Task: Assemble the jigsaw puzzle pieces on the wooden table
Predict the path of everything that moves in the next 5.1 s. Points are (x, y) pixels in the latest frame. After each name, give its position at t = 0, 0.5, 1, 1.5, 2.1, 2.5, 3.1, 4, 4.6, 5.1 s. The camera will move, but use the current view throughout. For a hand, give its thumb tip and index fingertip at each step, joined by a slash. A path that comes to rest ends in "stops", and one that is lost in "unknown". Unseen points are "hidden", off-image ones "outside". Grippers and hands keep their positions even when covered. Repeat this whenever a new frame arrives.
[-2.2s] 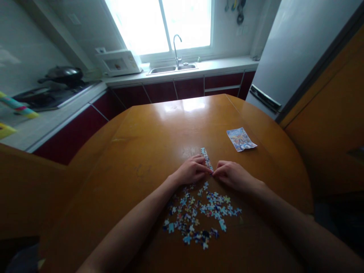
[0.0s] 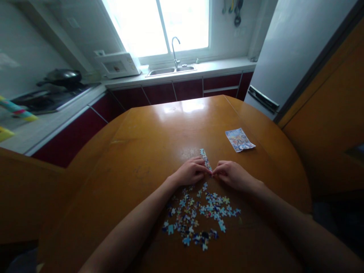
left hand: (204, 173)/(213, 175) (201, 165)/(209, 167) (198, 159)/(204, 157) (205, 170)/(209, 171) (202, 170)/(209, 171) (200, 164)/(208, 165) (197, 158)/(204, 158) stops
right hand: (217, 174)/(212, 177) (219, 173)/(214, 173) (213, 173)/(214, 174) (213, 172)/(215, 174) (213, 171)/(215, 174) (213, 171)/(214, 174) (221, 161)/(219, 162) (219, 166)/(217, 168) (217, 170)/(214, 172) (215, 171)/(213, 173)

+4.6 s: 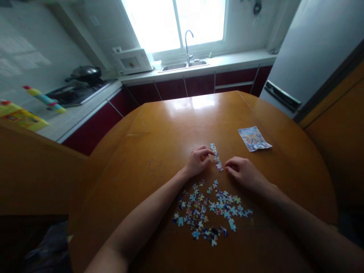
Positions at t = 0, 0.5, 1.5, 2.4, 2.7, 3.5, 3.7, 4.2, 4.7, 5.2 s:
dark purple jigsaw piece: (224, 231) (224, 231) (224, 231) (224, 231) (224, 231) (224, 231) (224, 231) (224, 231) (222, 196) (221, 167)
right hand: (228, 168)/(225, 170) (226, 169)/(223, 171) (206, 202)/(203, 204) (221, 171)/(218, 173) (226, 167)/(223, 168) (221, 172)/(216, 173) (224, 169)/(220, 171) (224, 194)/(221, 197) (220, 229)/(223, 233) (221, 173)/(221, 170)

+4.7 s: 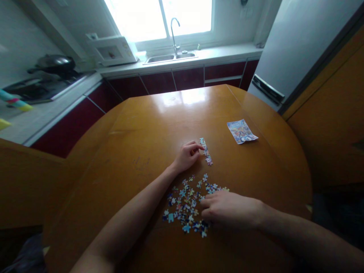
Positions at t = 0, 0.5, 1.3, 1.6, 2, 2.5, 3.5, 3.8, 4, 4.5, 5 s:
dark purple jigsaw piece: (211, 191) (209, 161) (209, 160) (208, 158) (209, 160) (210, 166) (210, 166) (209, 166) (209, 166) (214, 165) (214, 165)
left hand: (198, 152)/(204, 151) (199, 151)/(206, 151) (209, 162)/(210, 158) (209, 162)/(209, 158) (209, 164)/(209, 159) (208, 168)/(209, 169) (208, 167)/(209, 170) (206, 162)/(208, 164) (198, 149)/(199, 143) (196, 145)/(197, 141) (194, 147)/(197, 142)
right hand: (210, 221)/(212, 225) (210, 167)/(209, 164) (210, 161)/(210, 160) (210, 163)/(209, 157) (210, 164)/(211, 162) (213, 167)/(211, 166) (214, 166)/(211, 168) (214, 166)/(211, 168) (215, 167)/(211, 168) (214, 159)/(211, 159) (211, 164)/(205, 157)

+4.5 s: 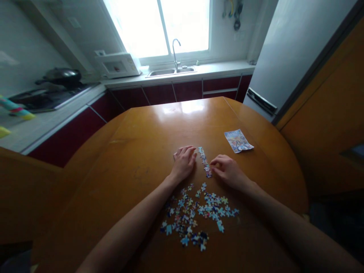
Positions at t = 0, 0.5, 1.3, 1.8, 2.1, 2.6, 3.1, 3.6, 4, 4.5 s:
left hand: (195, 154)/(196, 150) (193, 156)/(195, 151) (193, 155)/(196, 152) (197, 158)/(200, 154) (191, 171)/(194, 169) (187, 179)/(188, 179) (185, 177)/(186, 179) (186, 178)/(186, 179) (186, 179)/(186, 180) (189, 217)/(193, 218)
right hand: (213, 168)/(210, 168) (209, 173)/(203, 166) (215, 162)/(211, 160) (216, 163)/(211, 161) (218, 160)/(212, 161) (221, 160)/(214, 161) (217, 165)/(212, 166) (214, 169)/(210, 169) stops

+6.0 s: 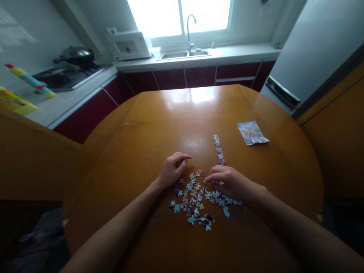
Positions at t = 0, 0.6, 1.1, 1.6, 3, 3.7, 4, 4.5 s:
blue and white jigsaw piece: (208, 227) (208, 227) (208, 227) (207, 227) (216, 158) (219, 163) stops
left hand: (187, 160)/(192, 160) (187, 160)/(192, 159) (187, 161)/(192, 160) (187, 160)/(192, 161) (215, 160)/(214, 159) (216, 166)/(216, 162) (216, 165)/(220, 165) (216, 167)/(220, 167)
right hand: (210, 185)/(205, 187) (214, 174)/(210, 174) (214, 178)/(210, 180) (206, 229)/(212, 227) (214, 159)/(216, 158) (227, 153)/(226, 155) (227, 156)/(224, 158) (224, 161)/(221, 162)

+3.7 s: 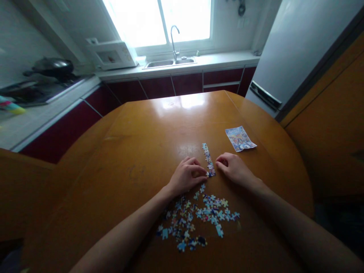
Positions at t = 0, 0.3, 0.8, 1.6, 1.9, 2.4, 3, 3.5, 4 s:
right hand: (217, 163)/(216, 166) (217, 167)/(214, 169) (214, 172)/(211, 174) (214, 172)/(211, 173) (214, 172)/(211, 173) (216, 167)/(212, 168) (216, 175)/(216, 173) stops

